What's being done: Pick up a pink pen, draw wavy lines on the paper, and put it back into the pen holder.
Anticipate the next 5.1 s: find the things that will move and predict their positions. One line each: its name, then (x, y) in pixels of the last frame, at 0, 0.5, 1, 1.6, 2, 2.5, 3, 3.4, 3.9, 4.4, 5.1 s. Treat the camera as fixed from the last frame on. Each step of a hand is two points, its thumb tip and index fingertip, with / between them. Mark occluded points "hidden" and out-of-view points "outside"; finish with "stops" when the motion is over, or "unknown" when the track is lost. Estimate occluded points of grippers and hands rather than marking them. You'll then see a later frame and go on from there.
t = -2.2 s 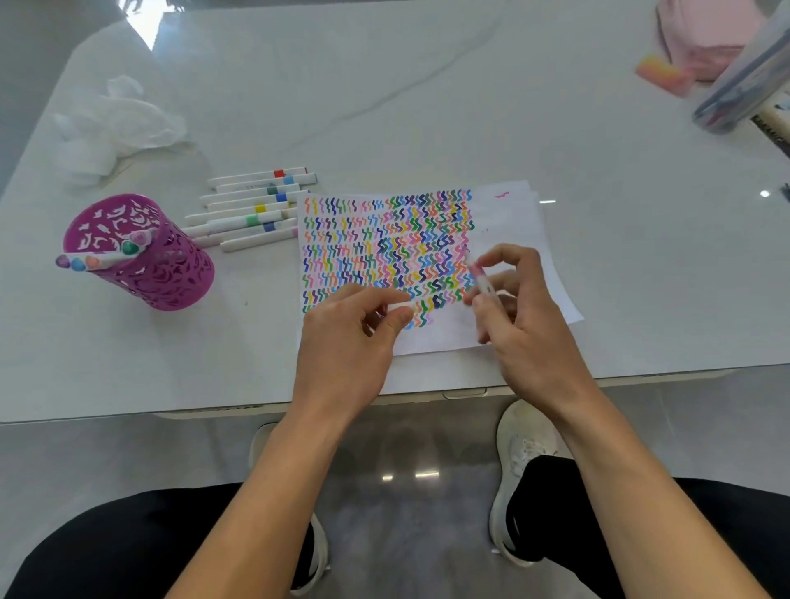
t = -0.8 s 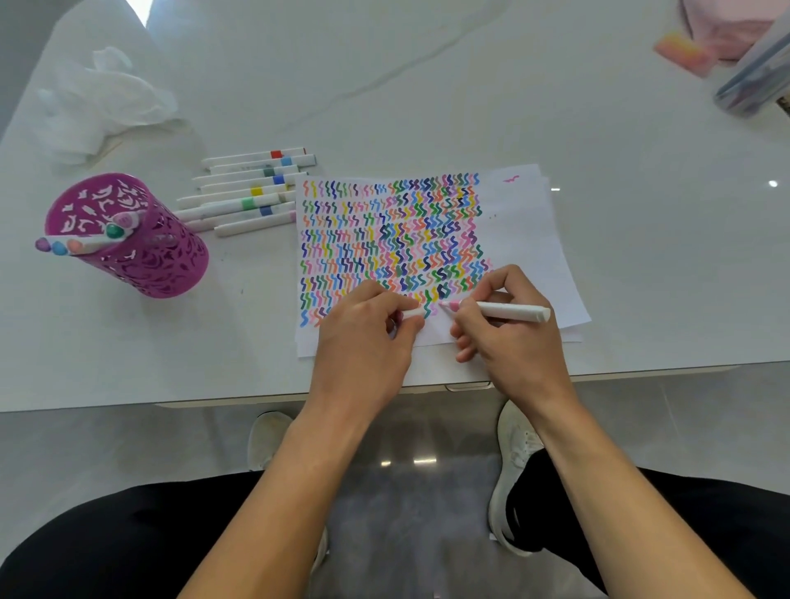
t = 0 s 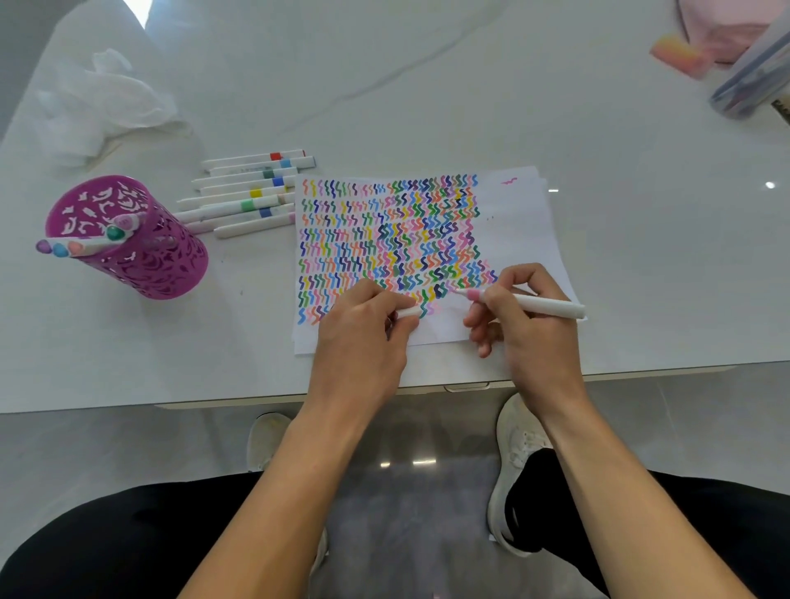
white marker with pink band: (523, 303) (509, 270) (475, 281) (470, 283) (385, 258) (125, 185) (145, 209) (141, 208) stops
white marker with lilac-pink band: (257, 225) (257, 225) (257, 225) (257, 225) (257, 225) (257, 225) (257, 225) (257, 225) (257, 225) (276, 239) (286, 208)
left hand: (414, 312)/(410, 297) (388, 278)/(397, 264) (404, 289)/(419, 277) (410, 293)/(422, 282) (363, 247)/(357, 241) (102, 179)/(90, 151) (144, 205)/(105, 165) (194, 208)/(163, 159) (275, 244)/(267, 196) (273, 246)/(271, 240) (275, 222)/(276, 211)
right hand: (484, 287)/(493, 296) (471, 266)/(464, 259) (452, 282)/(443, 280) (449, 285)/(437, 289) (452, 271)/(447, 278) (449, 277)/(441, 284) (454, 273)/(448, 281) (454, 274)/(448, 282) (456, 278)/(450, 285) (464, 274)/(458, 282) (468, 270)/(463, 281)

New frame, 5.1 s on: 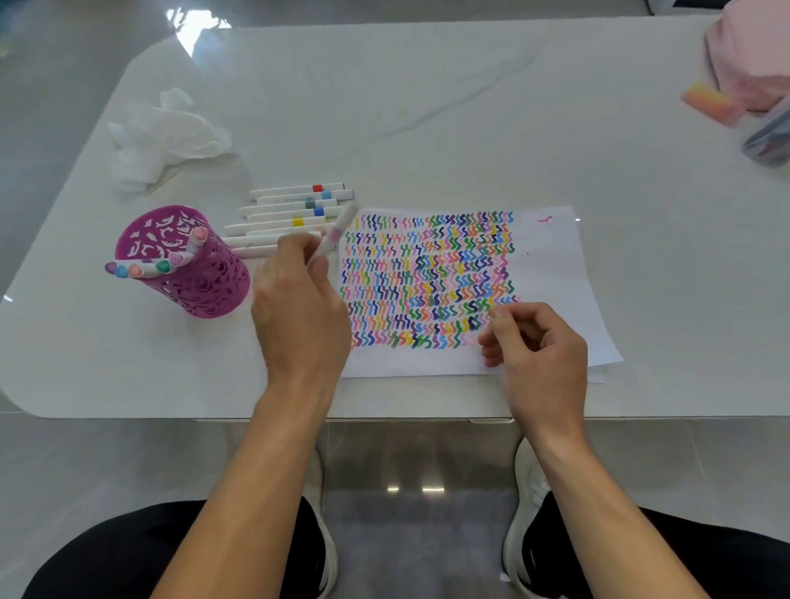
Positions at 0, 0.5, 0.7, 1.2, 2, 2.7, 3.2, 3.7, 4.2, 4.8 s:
white marker with lilac-pink band: (330, 241) (450, 307) (463, 311) (487, 333) (486, 343) (481, 347) (479, 350) (512, 346) (515, 335) (537, 353)
left hand: (319, 254)/(320, 243) (447, 311)/(455, 301) (464, 324)/(468, 318) (447, 315)/(451, 316) (452, 321)/(468, 325) (448, 323)/(464, 326) (445, 325)/(462, 331) (432, 304)/(443, 304) (432, 306)/(438, 303) (440, 320)/(446, 322)
right hand: (499, 307)/(494, 317) (463, 304)/(454, 292) (464, 307)/(457, 301) (463, 331)/(468, 326) (466, 335)/(476, 356) (458, 338)/(472, 362) (454, 339)/(464, 362) (481, 328)/(495, 325) (520, 326)/(505, 297) (498, 331)/(504, 327)

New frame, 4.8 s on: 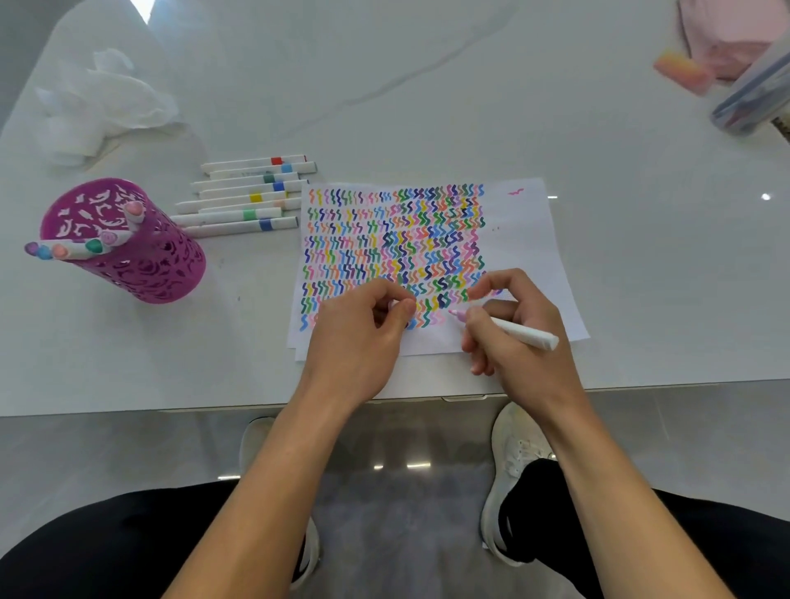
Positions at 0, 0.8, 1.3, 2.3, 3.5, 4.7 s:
white marker with lilac-pink band: (506, 329) (503, 329) (535, 318) (506, 312) (498, 312) (94, 205)
left hand: (408, 298)/(415, 300) (406, 296)/(414, 299) (401, 298)/(409, 298) (413, 298)/(427, 304) (429, 308)/(441, 334) (85, 196)/(49, 150)
right hand: (467, 307)/(473, 303) (459, 313)/(472, 320) (484, 299)/(491, 295) (477, 284)/(461, 306) (456, 278)/(488, 314) (483, 252)/(471, 268)

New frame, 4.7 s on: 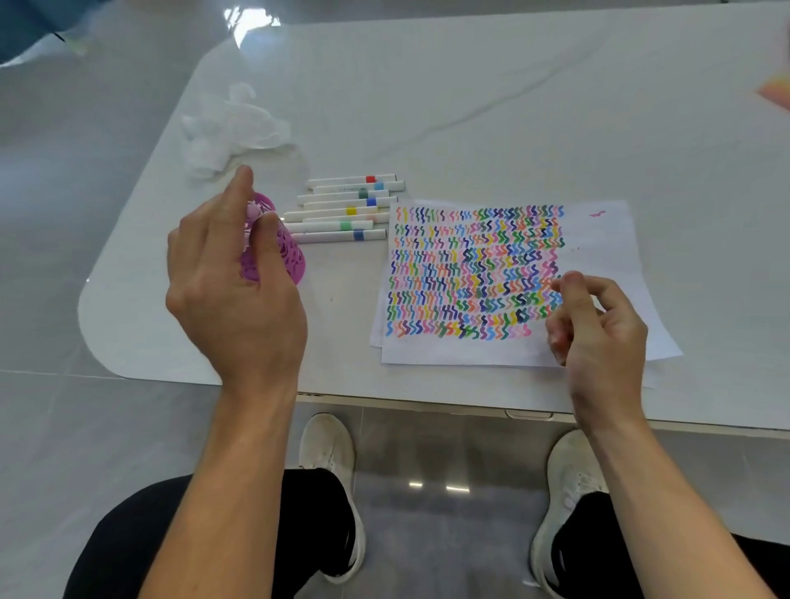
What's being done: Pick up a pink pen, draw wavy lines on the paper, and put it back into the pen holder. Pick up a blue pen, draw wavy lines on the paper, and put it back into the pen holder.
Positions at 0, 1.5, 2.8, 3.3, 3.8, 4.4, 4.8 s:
white marker with lilac-pink band: (255, 212) (264, 226) stops
white marker with blue band: (337, 236) (337, 236) (518, 308) (535, 336) (541, 342) (572, 317) (605, 338)
left hand: (255, 205)/(233, 169) (376, 262)/(373, 221) (479, 274)/(489, 256) (505, 319)/(512, 319) (493, 322)/(512, 319) (485, 299)/(491, 294) (488, 310)/(487, 304)
right hand: (570, 273)/(555, 287) (559, 287)/(554, 296) (505, 315)/(507, 315) (502, 331)/(512, 329) (509, 327)/(545, 361) (586, 301)/(555, 288) (567, 306)/(555, 304)

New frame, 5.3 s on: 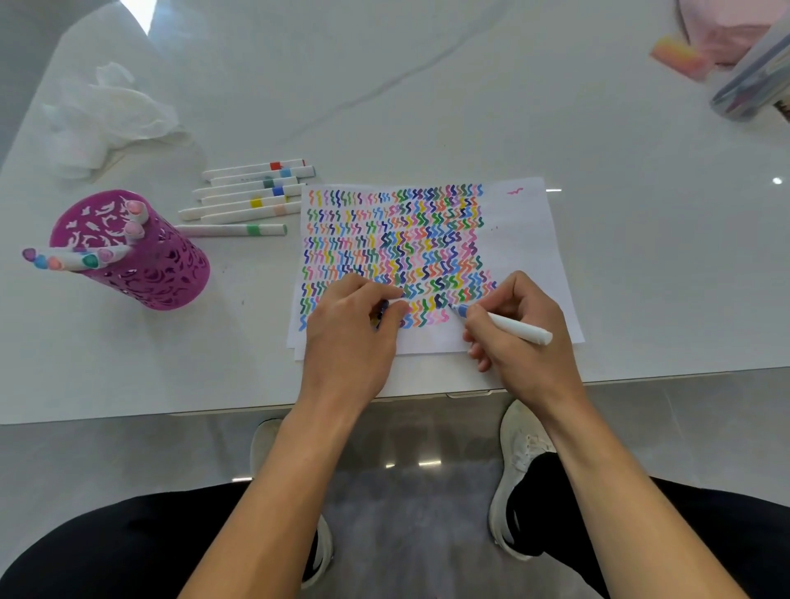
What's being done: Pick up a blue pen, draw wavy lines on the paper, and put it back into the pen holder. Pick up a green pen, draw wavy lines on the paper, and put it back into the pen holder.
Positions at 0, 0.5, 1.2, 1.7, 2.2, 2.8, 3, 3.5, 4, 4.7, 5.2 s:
white marker with blue band: (505, 325) (508, 329) (513, 272) (480, 279) (473, 281) (366, 221) (221, 213) (110, 192) (127, 222) (125, 228) (125, 228)
white marker with green band: (232, 230) (232, 230) (232, 230) (232, 230) (232, 230) (232, 230) (232, 230) (232, 230) (232, 230) (232, 230) (240, 249)
left hand: (402, 297)/(400, 290) (401, 295)/(398, 288) (401, 286)/(399, 275) (403, 294)/(415, 281) (401, 293)/(417, 285) (321, 238)/(322, 228) (240, 209)/(219, 194) (93, 196)/(71, 154) (129, 222)/(98, 186) (272, 254)/(271, 214) (285, 253)/(286, 243)
right hand: (464, 306)/(483, 315) (467, 318)/(488, 325) (491, 264)/(470, 265) (461, 275)/(454, 279) (454, 280)/(447, 281) (477, 260)/(464, 256) (502, 253)/(491, 250) (487, 262)/(480, 267) (484, 260)/(477, 263) (486, 269)/(479, 274) (478, 270)/(475, 277)

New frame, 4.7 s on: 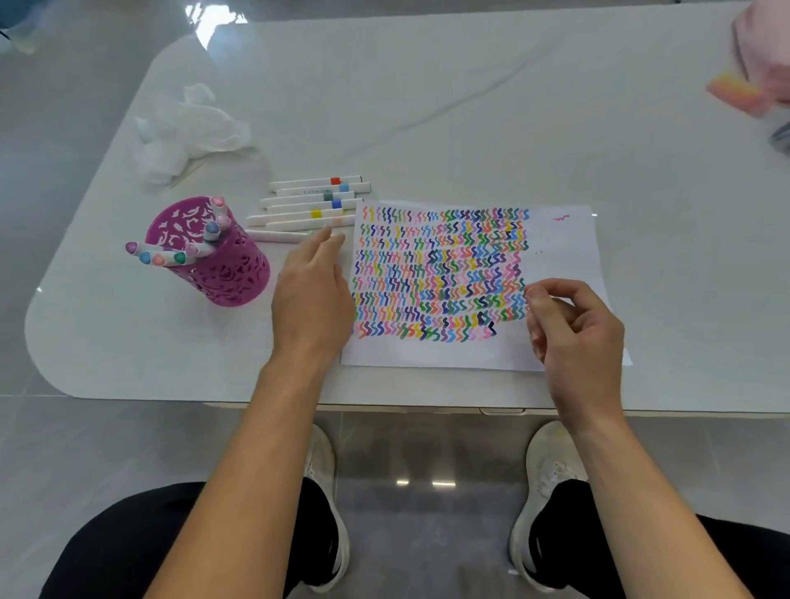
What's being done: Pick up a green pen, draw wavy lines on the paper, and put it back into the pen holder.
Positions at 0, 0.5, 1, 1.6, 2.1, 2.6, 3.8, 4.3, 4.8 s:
white marker with green band: (288, 237) (301, 255) (324, 239) (427, 263) (493, 296) (509, 342) (566, 327) (556, 334) (558, 337)
left hand: (330, 263)/(331, 225) (342, 262)/(341, 253) (358, 239)/(362, 225) (431, 270)/(440, 251) (459, 280)/(470, 266) (471, 333)/(487, 329) (474, 350)/(472, 334) (467, 353)/(465, 346) (468, 352)/(468, 346)
right hand: (534, 290)/(527, 295) (527, 290)/(524, 297) (515, 293)/(512, 299) (501, 286)/(493, 291) (469, 302)/(464, 293) (481, 339)/(512, 362) (515, 313)/(524, 319) (516, 323)/(534, 326) (513, 326)/(537, 333)

